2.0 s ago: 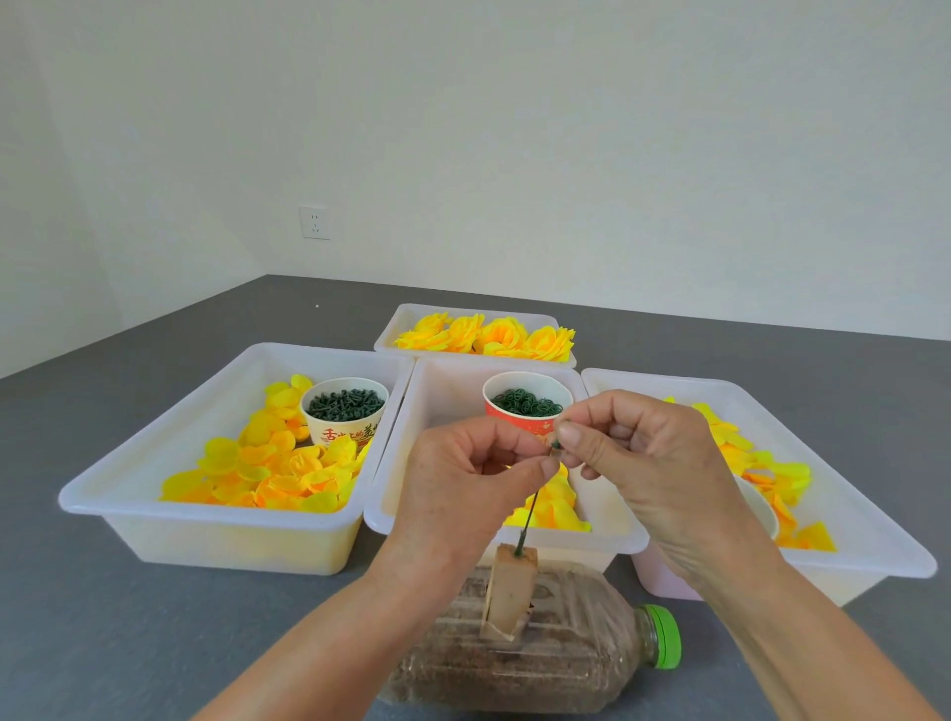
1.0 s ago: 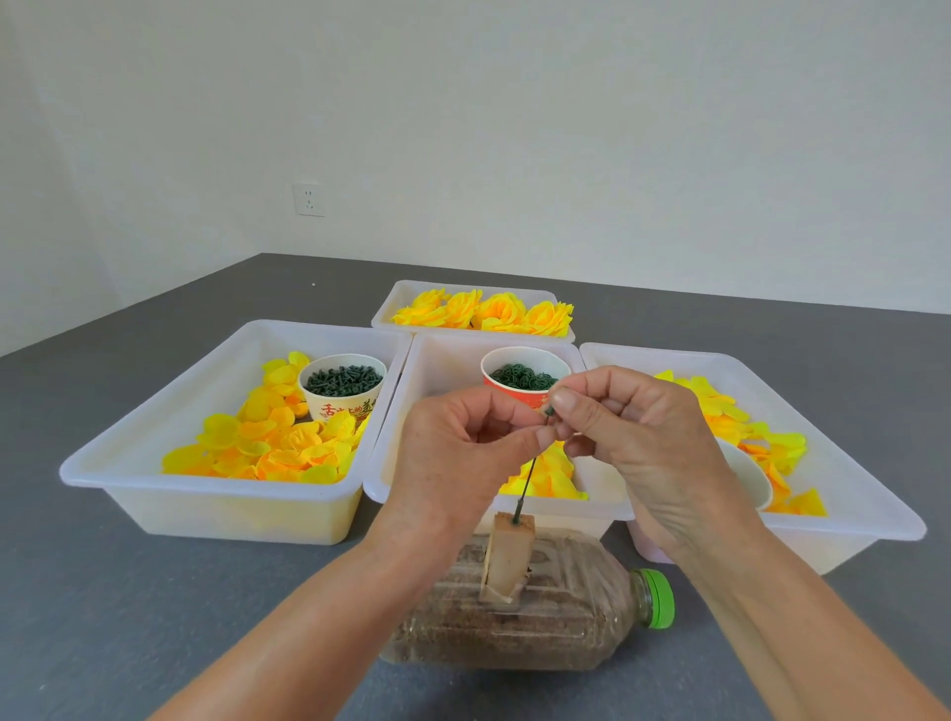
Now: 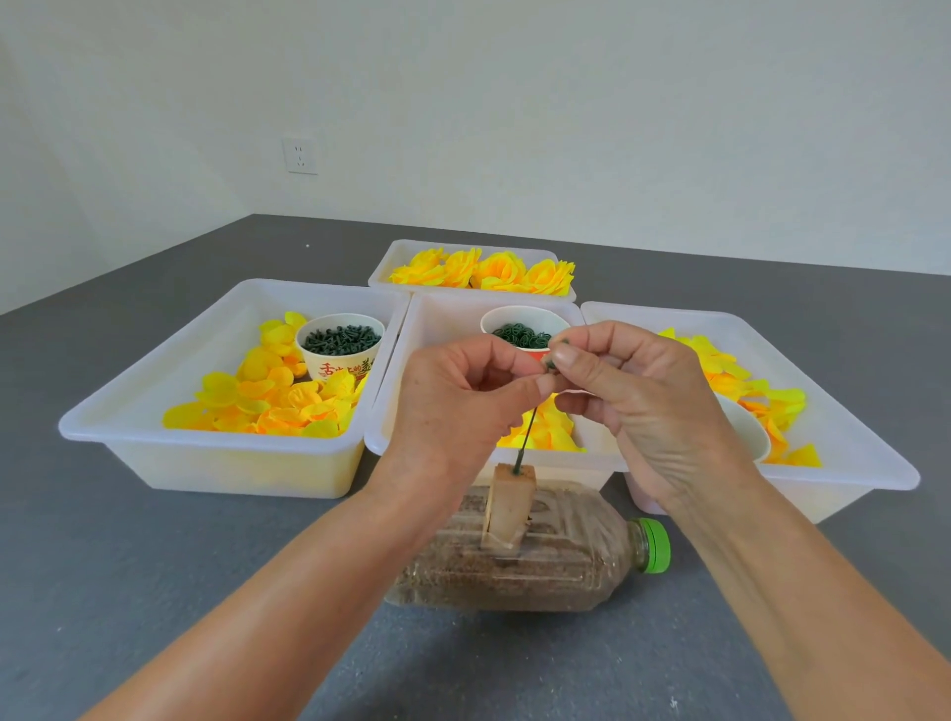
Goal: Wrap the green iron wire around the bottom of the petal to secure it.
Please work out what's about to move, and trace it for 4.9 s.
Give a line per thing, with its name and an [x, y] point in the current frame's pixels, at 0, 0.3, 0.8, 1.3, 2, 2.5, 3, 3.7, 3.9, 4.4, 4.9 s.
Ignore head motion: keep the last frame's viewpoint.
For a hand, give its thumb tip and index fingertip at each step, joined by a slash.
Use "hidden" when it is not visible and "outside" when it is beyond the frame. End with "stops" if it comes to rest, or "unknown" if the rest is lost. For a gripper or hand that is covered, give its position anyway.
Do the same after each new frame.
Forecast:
small green plastic stem sleeve: [548, 363] [547, 362] [555, 357] [547, 366] [530, 422] [519, 459] stops
left hand: [554, 381]/[548, 382] [556, 379]/[551, 385] [555, 380]/[549, 381] [552, 393]/[544, 396] [540, 416]/[540, 409] [533, 425]/[532, 431] [428, 344]/[433, 349] [329, 417]/[339, 424] [329, 400]/[316, 402] [338, 388]/[344, 383] [301, 354]/[286, 355]
right hand: [550, 351]/[549, 350] [546, 352]/[547, 348] [560, 360]/[546, 344] [546, 379]/[546, 350] [506, 444]/[508, 438] [505, 453]/[512, 445] [509, 462]/[518, 452] stops

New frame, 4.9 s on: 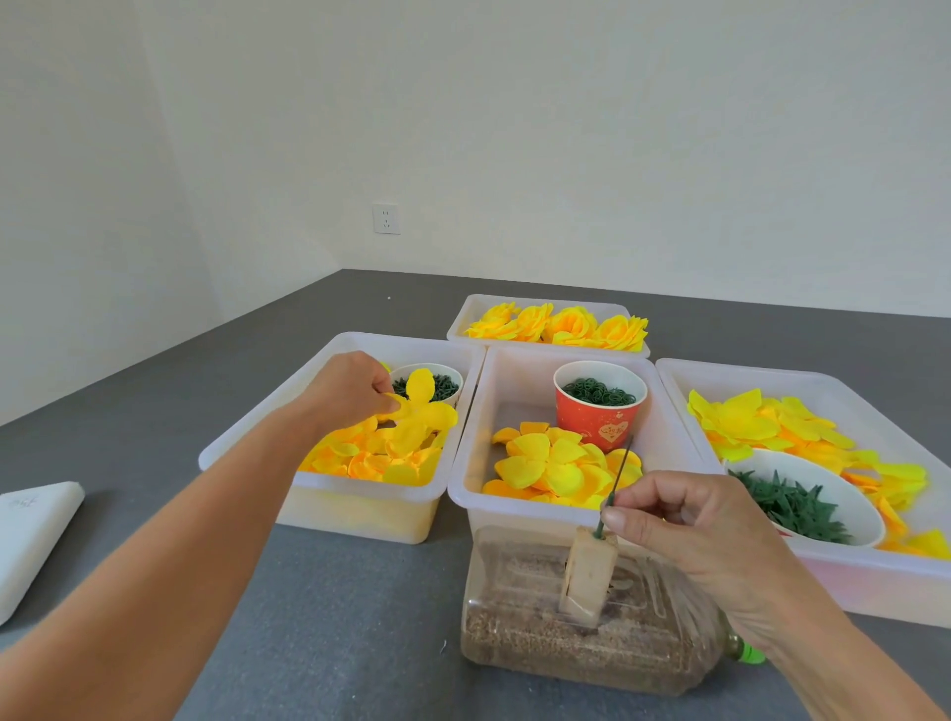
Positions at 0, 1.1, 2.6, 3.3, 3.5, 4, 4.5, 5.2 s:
small yellow fabric petal layer: [421, 412] [581, 345] [633, 449] [621, 471] [616, 483] [612, 500] [615, 507] [620, 512]
left hand: [391, 405]/[379, 405] [552, 356]/[549, 364] [611, 430]/[623, 418] [587, 445]/[590, 437] [564, 455]/[580, 456] [559, 459]/[584, 474] [582, 460]/[605, 450] [607, 524]/[619, 489]
right hand: [594, 524]/[602, 524] [675, 355]/[641, 374] [642, 446]/[633, 422] [637, 458]/[638, 450] [643, 465]/[634, 455] [644, 498]/[623, 479] [626, 463]/[626, 461] [618, 530]/[607, 492]

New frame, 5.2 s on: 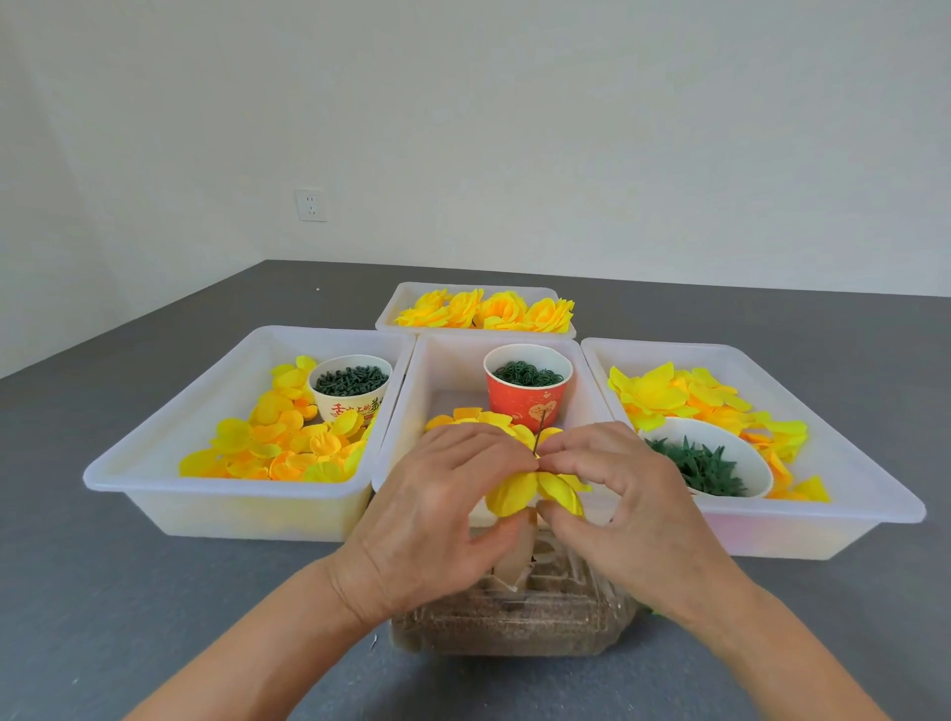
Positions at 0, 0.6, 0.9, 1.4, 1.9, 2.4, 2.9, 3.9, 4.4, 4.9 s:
small yellow fabric petal layer: [535, 488] [542, 510] [527, 509] [516, 513] stops
round green plastic petal support: hidden hidden hidden hidden hidden hidden hidden [536, 368] [559, 397] [539, 412]
left hand: [523, 501]/[534, 466] [515, 477]/[514, 496] [513, 505]/[517, 497] [535, 478]/[537, 469] [545, 484]/[533, 486] [541, 491]/[529, 484] [534, 450]/[527, 459] [533, 494]/[525, 484] [545, 450]/[541, 451] [548, 446]/[537, 449]
right hand: [535, 505]/[523, 470] [546, 499]/[535, 501] [548, 487]/[530, 475] [507, 494]/[514, 484] [509, 529]/[531, 477] [536, 365]/[533, 364] [529, 365]/[527, 363] [545, 367]/[534, 363] [568, 417]/[557, 382] [541, 437]/[537, 399]

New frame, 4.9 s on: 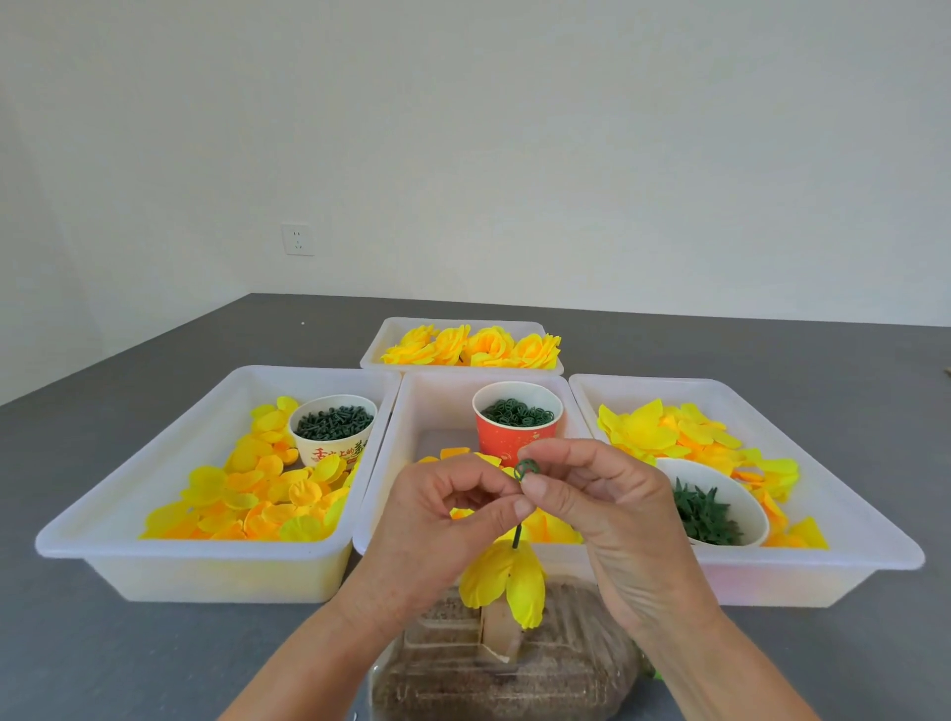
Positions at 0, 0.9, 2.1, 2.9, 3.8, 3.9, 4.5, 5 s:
round green plastic petal support: [528, 470] [526, 466] [518, 510] [518, 543] [514, 556] stops
left hand: [538, 505]/[527, 508] [536, 507]/[529, 510] [502, 484]/[504, 485] [522, 525]/[524, 527] [517, 539]/[514, 547] [515, 541]/[512, 547] [530, 544]/[526, 544] [528, 548]/[518, 547]
right hand: [530, 498]/[525, 456] [526, 492]/[528, 455] [514, 532]/[509, 494] [521, 551]/[514, 528] [511, 550]/[515, 548] [510, 551]/[513, 551] [532, 512]/[533, 513] [506, 478]/[497, 485]

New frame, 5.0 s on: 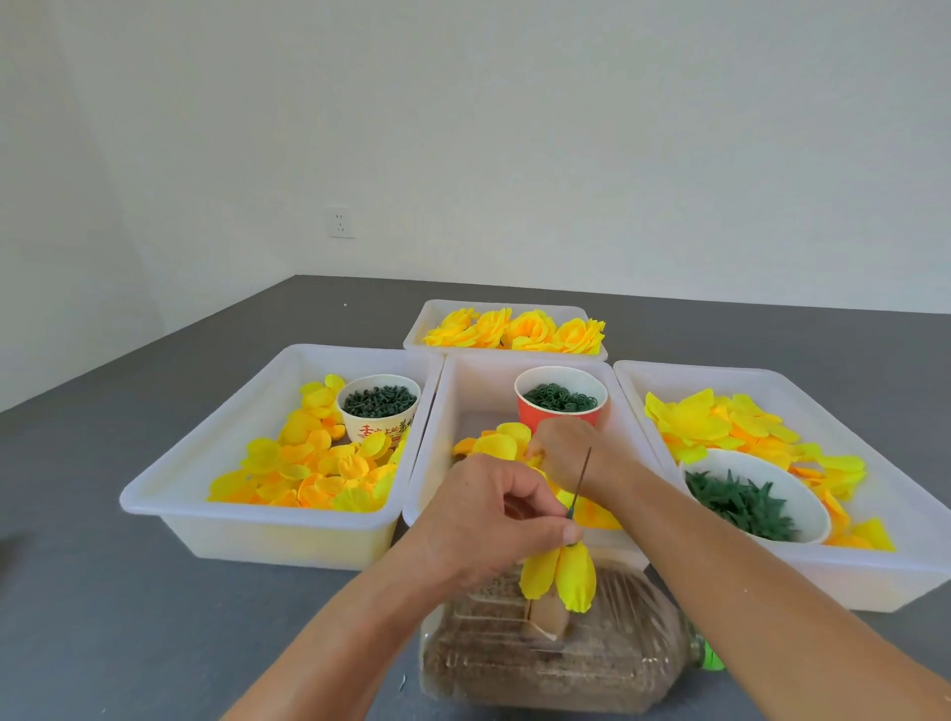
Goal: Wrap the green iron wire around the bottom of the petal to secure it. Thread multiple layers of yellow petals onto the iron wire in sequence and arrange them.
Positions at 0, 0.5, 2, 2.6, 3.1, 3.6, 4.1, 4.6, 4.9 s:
yellow four-lobed fabric petal layer: hidden [568, 422] [611, 381] [591, 435] [584, 457] [586, 460] [576, 488] [566, 518] [568, 521]
left hand: [578, 532]/[570, 530] [576, 535]/[574, 535] [596, 380]/[588, 354] [581, 432]/[576, 416] [583, 447]/[577, 426] [584, 451]/[585, 427] [561, 473]/[564, 459] [556, 506]/[556, 483] [557, 515]/[556, 486]
right hand: [548, 463]/[539, 469] [558, 440]/[554, 451] [628, 379]/[604, 367] [597, 436]/[581, 421] [574, 440]/[577, 441] [577, 451]/[574, 447] [567, 475]/[568, 469] [567, 508]/[550, 486] [564, 513]/[554, 493]

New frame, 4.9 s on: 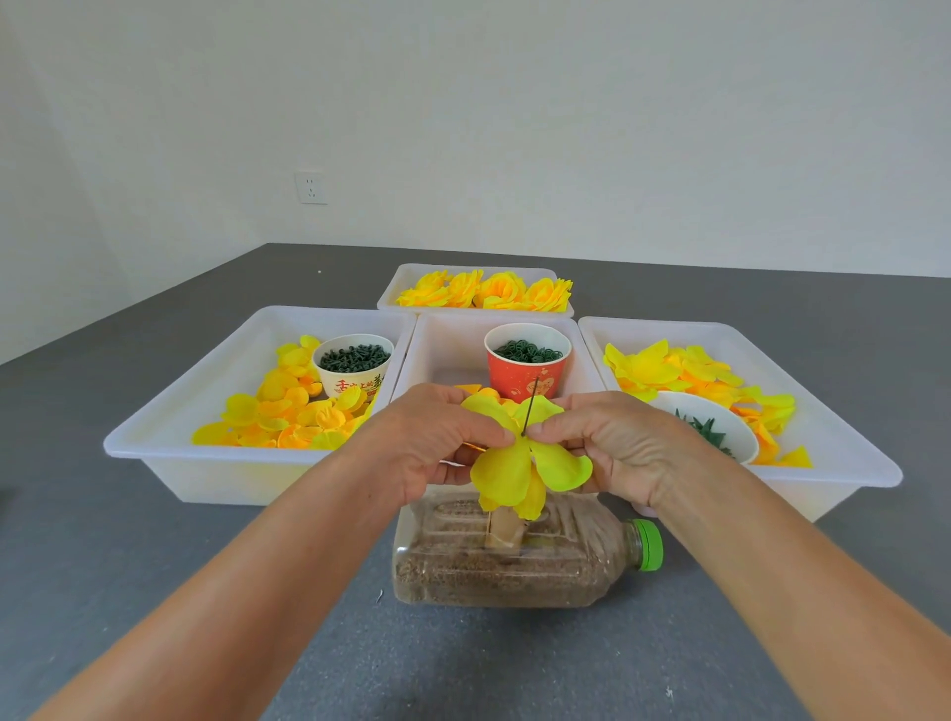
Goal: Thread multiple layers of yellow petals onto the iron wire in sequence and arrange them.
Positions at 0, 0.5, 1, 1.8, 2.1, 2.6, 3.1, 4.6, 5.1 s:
yellow four-lobed fabric petal layer: [525, 446] [525, 453] [524, 459] [527, 465] [530, 468] [525, 468] stops
left hand: [514, 439]/[514, 417] [511, 433]/[503, 425] [518, 444]/[524, 410] [527, 449]/[513, 453] [545, 442]/[524, 445] [538, 450]/[524, 450] stops
right hand: [520, 438]/[513, 425] [522, 443]/[515, 425] [519, 453]/[509, 428] [526, 458]/[522, 428] [531, 463]/[525, 434] [538, 438]/[538, 419] [498, 424]/[502, 422] [543, 415]/[555, 369] [526, 386]/[535, 390]

